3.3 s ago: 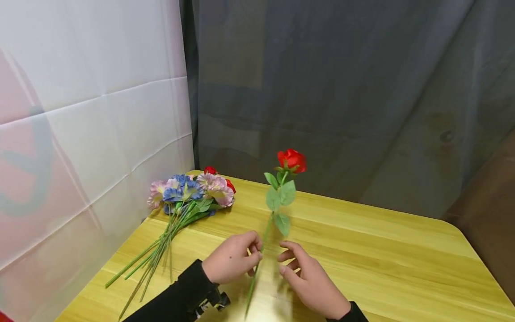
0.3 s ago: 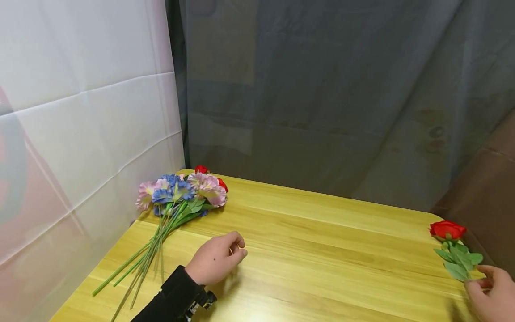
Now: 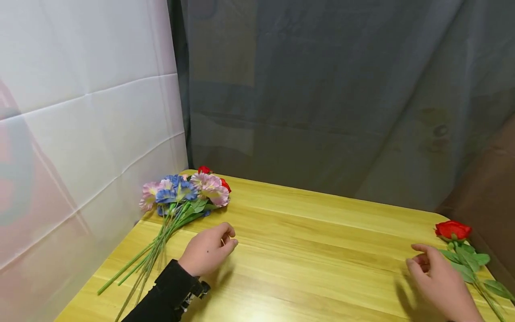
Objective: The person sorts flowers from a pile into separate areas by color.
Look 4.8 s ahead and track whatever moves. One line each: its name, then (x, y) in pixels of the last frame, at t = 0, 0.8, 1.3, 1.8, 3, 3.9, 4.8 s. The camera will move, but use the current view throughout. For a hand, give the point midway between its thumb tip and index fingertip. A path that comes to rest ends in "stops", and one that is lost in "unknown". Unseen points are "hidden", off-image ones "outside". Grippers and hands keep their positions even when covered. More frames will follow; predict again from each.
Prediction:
small red rose: (204, 171) (204, 171) (204, 171) (199, 169) (219, 174) (291, 193) (332, 208)
left hand: (242, 241) (195, 227) (169, 236) (168, 231) (201, 230) (276, 257) (279, 264)
right hand: (417, 252) (326, 245) (326, 247) (324, 249) (310, 252) (281, 241) (331, 249)

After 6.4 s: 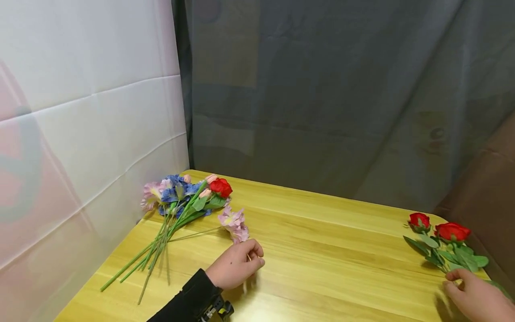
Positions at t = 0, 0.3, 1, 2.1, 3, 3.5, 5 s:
pink-purple iris: (232, 224) (232, 224) (232, 224) (233, 231) (244, 207) (258, 212) (305, 223)
left hand: (269, 260) (262, 255) (230, 240) (205, 238) (226, 233) (257, 250) (288, 262)

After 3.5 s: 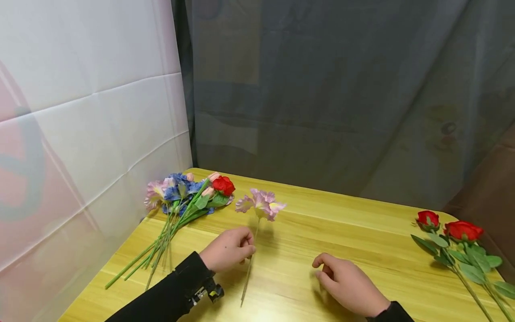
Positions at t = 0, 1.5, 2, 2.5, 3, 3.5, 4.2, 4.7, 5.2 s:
pink-purple iris: (259, 211) (308, 222) (349, 221) (377, 224) (395, 230) (386, 232) stops
pink-purple iris: (155, 193) (155, 193) (155, 193) (155, 193) (155, 193) (155, 193) (155, 193) (156, 193) (162, 179)
left hand: (259, 249) (291, 262) (256, 243) (221, 227) (190, 221) (186, 222) (176, 231) (170, 227) (176, 216)
right hand: (318, 272) (314, 256) (354, 253) (384, 254) (410, 262) (393, 248) (315, 234) (306, 239) (304, 240)

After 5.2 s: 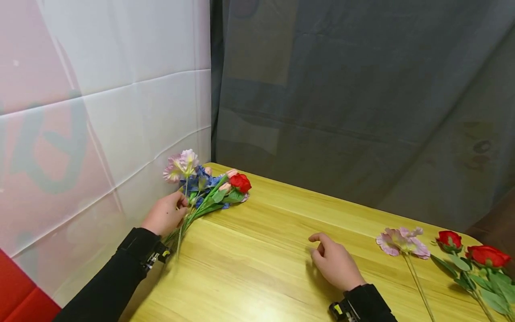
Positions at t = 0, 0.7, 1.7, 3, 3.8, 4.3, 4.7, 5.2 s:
pink-purple iris: (183, 171) (248, 173) (310, 203) (398, 211) (379, 225) stops
left hand: (194, 208) (248, 217) (307, 248) (288, 240) (282, 239) (282, 239) (272, 237) (238, 224)
right hand: (316, 245) (310, 244) (302, 247) (418, 253) (411, 268) (388, 257) (357, 257) (333, 255)

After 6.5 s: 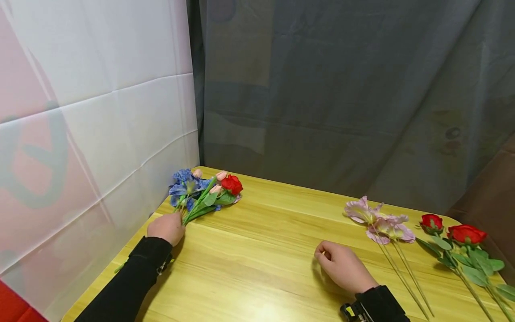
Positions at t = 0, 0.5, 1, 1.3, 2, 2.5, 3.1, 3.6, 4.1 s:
pink tulip: (202, 197) (197, 195) (216, 195) (242, 199) (296, 223) (317, 240) stops
left hand: (187, 221) (190, 221) (217, 225) (245, 234) (298, 257) (294, 266) (286, 259) (275, 251) (250, 233)
right hand: (321, 256) (321, 257) (313, 258) (301, 253) (296, 239) (321, 250) (325, 242) (318, 245) (309, 249)

